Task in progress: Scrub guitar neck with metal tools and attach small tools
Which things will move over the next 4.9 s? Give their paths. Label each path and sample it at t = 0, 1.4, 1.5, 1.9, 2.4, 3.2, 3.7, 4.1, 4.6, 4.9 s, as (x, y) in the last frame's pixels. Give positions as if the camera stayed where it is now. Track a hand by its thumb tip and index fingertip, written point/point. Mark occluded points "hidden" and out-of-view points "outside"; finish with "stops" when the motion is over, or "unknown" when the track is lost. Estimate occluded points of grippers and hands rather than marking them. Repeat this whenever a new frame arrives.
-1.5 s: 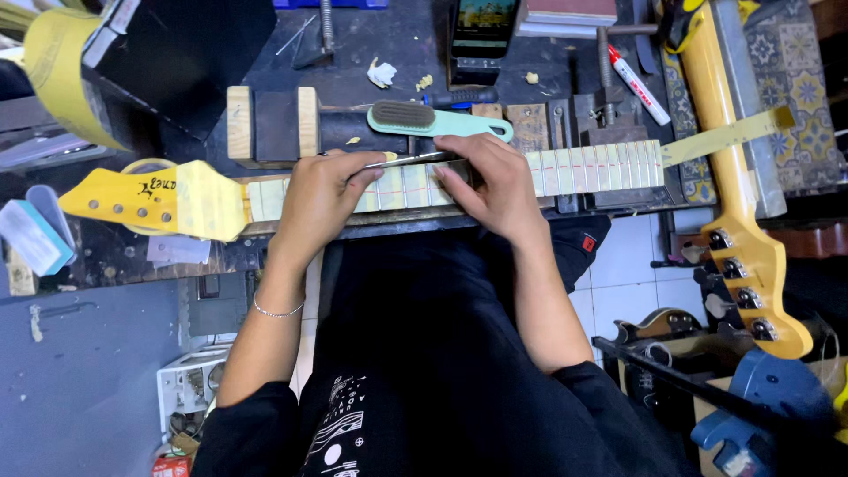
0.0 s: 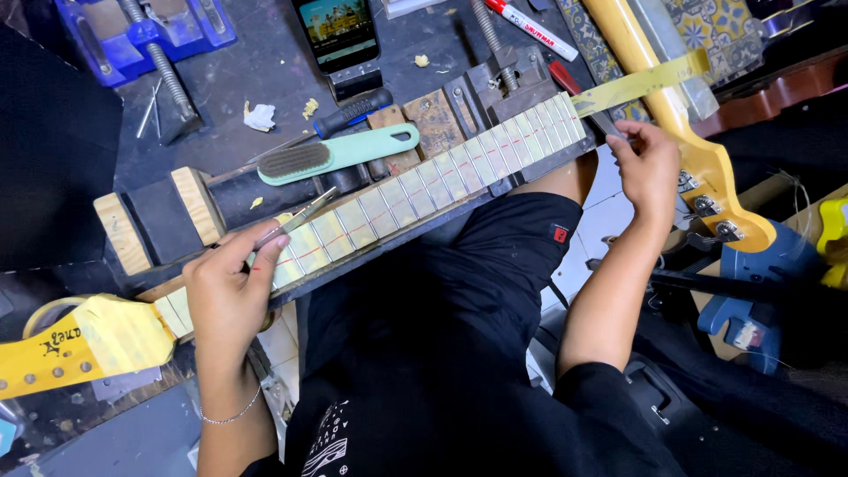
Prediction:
flat steel straightedge: (298, 219) (296, 214) (296, 211) (332, 168) (406, 135) (392, 136) stops
red-handled metal file: (587, 105) (678, 107) (689, 107) (484, 267) (464, 268) (456, 217) (472, 72) (486, 37) (498, 56) (498, 71)
left hand: (281, 239)/(281, 224) (275, 235)/(274, 220) (271, 233)/(272, 219) (301, 188)/(312, 177) (394, 136)/(398, 143) (341, 222)/(340, 201) (468, 70)/(435, 33) (494, 23)/(486, 6) (506, 27)/(500, 29) (505, 47)/(501, 49)

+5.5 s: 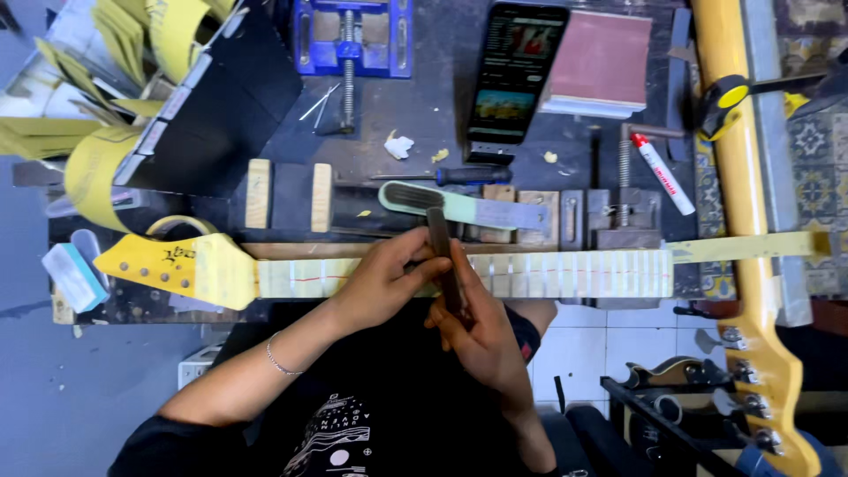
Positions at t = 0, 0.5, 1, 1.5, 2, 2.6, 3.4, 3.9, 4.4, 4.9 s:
red-handled metal file: (448, 272) (353, 304) (343, 288) (333, 310) (339, 303) (341, 276) (336, 311) (333, 308) (331, 302) (341, 306)
left hand: (447, 258)/(450, 256) (286, 248)/(296, 236) (311, 254)/(325, 229) (299, 286)/(308, 262) (299, 278)/(313, 260) (292, 266)/(307, 258) (295, 270)/(308, 258) (295, 275)/(306, 261) (293, 274)/(305, 262) (294, 283)/(308, 260)
right hand: (443, 305)/(454, 241) (346, 323)/(367, 274) (338, 313)/(360, 270) (323, 352)/(336, 302) (326, 345)/(341, 297) (328, 327)/(338, 276) (331, 348)/(335, 302) (332, 348)/(334, 297) (329, 340)/(334, 289) (325, 339)/(356, 305)

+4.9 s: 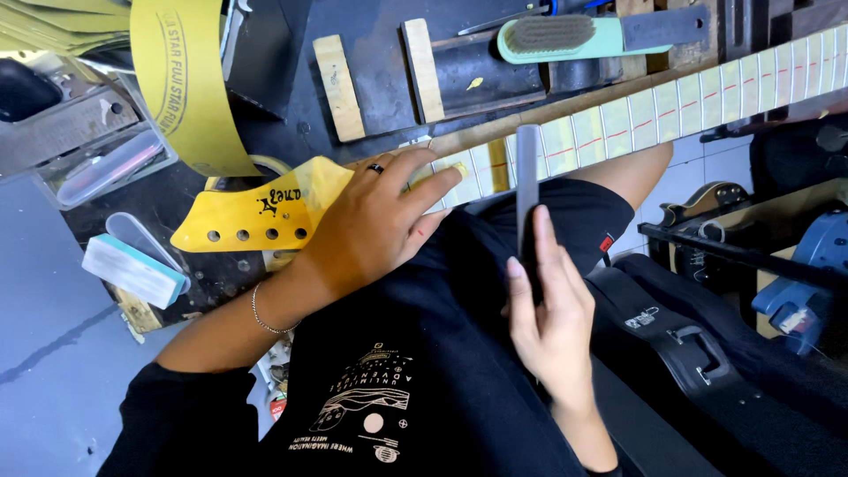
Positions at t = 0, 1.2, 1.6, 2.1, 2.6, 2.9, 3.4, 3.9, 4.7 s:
red-handled metal file: (527, 219) (493, 239) (491, 222) (492, 235) (492, 245) (487, 174) (496, 251) (500, 174) (487, 173)
right hand: (521, 265)/(547, 211) (496, 290)/(497, 237) (491, 274)/(492, 218) (497, 285)/(497, 228) (498, 295)/(496, 243) (484, 248)/(487, 182) (497, 298)/(500, 249) (493, 238)/(500, 181) (484, 227)/(492, 170)

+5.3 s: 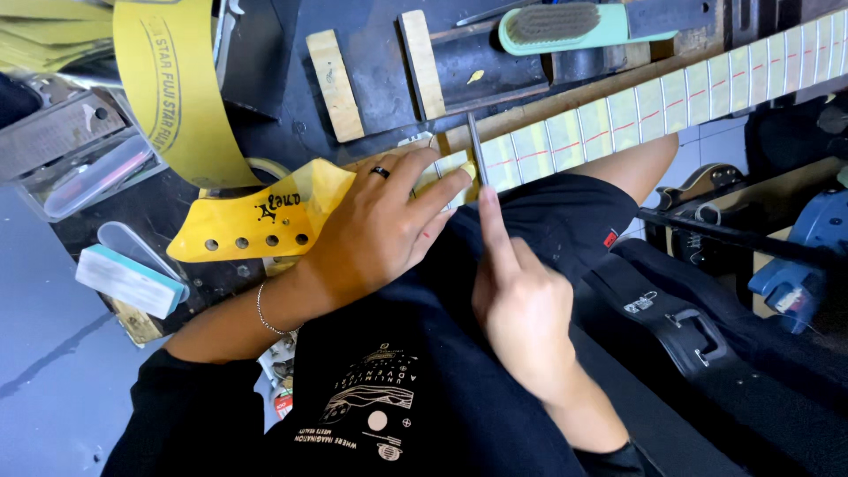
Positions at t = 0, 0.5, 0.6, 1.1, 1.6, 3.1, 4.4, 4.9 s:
red-handled metal file: (486, 193) (490, 197) (487, 183) (494, 210) (504, 253) (502, 256) (491, 212) (490, 203)
left hand: (447, 211)/(462, 179) (447, 206)/(463, 178) (447, 208)/(464, 176) (446, 213)/(468, 180) (446, 213)/(467, 191) stops
right hand: (499, 259)/(492, 204) (499, 265)/(495, 210) (496, 249)/(499, 189) (504, 270)/(501, 215) (508, 295)/(507, 249) (510, 302)/(506, 255) (504, 272)/(501, 215) (504, 267)/(496, 207)

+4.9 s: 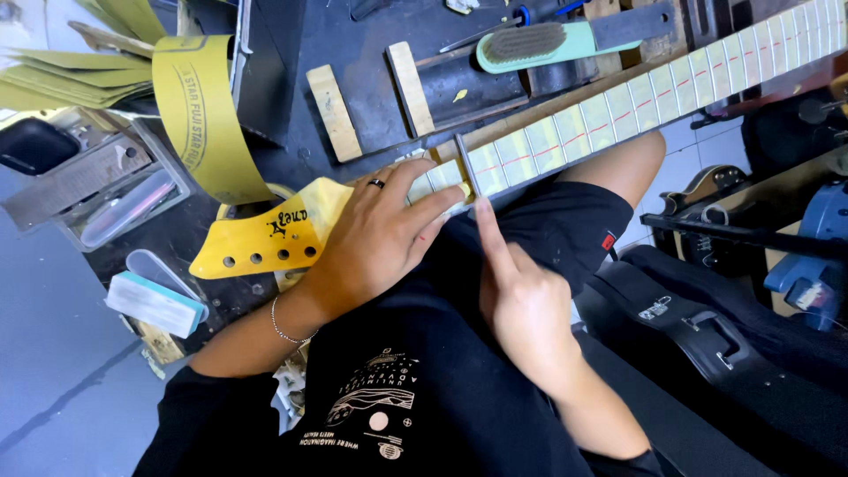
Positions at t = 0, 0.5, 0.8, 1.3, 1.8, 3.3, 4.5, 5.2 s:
flat steel straightedge: (632, 27) (632, 27) (632, 27) (632, 27) (632, 27) (635, 24) (474, 166) (469, 176)
red-handled metal file: (480, 207) (476, 152) (558, 281) (583, 208) (592, 137) (514, 126) stops
left hand: (437, 219)/(458, 194) (443, 220)/(462, 190) (438, 215)/(453, 163) (441, 219)/(461, 168) (444, 217)/(457, 167) (444, 227)/(457, 171) (434, 193)/(437, 176) (423, 202)/(430, 197)
right hand: (499, 266)/(485, 208) (491, 215)/(490, 156) (558, 304)/(550, 269) (586, 213)/(581, 185) (598, 156)/(604, 158) (629, 58)/(628, 13) (507, 169)/(500, 149) (509, 163)/(506, 167)

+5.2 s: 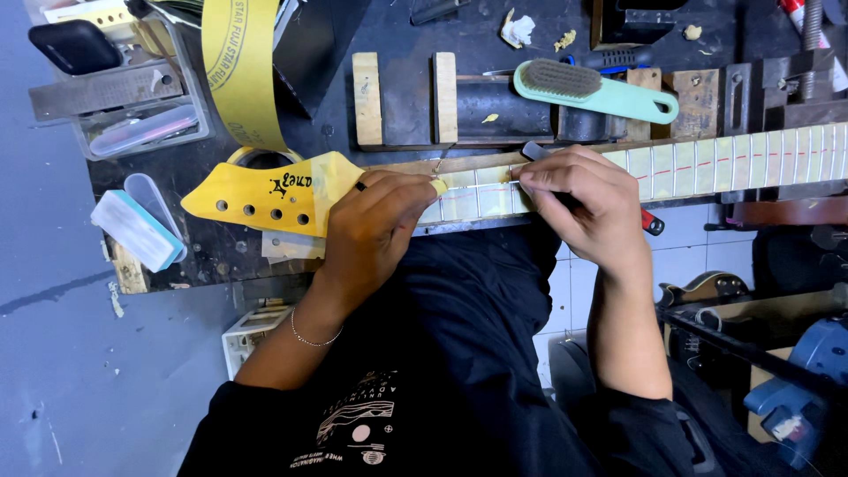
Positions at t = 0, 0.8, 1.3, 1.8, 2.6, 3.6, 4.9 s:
flat steel straightedge: (480, 184) (480, 183) (478, 174) (480, 172) (480, 167) (429, 163) hidden
red-handled metal file: (535, 152) (535, 152) (535, 152) (535, 152) (535, 152) (535, 152) (550, 333)
right hand: (521, 183)/(517, 186) (525, 178)/(521, 184) (527, 169)/(520, 175) (527, 172)/(520, 175) (528, 165)/(524, 168) (569, 204)/(578, 190) (548, 373)/(560, 327)

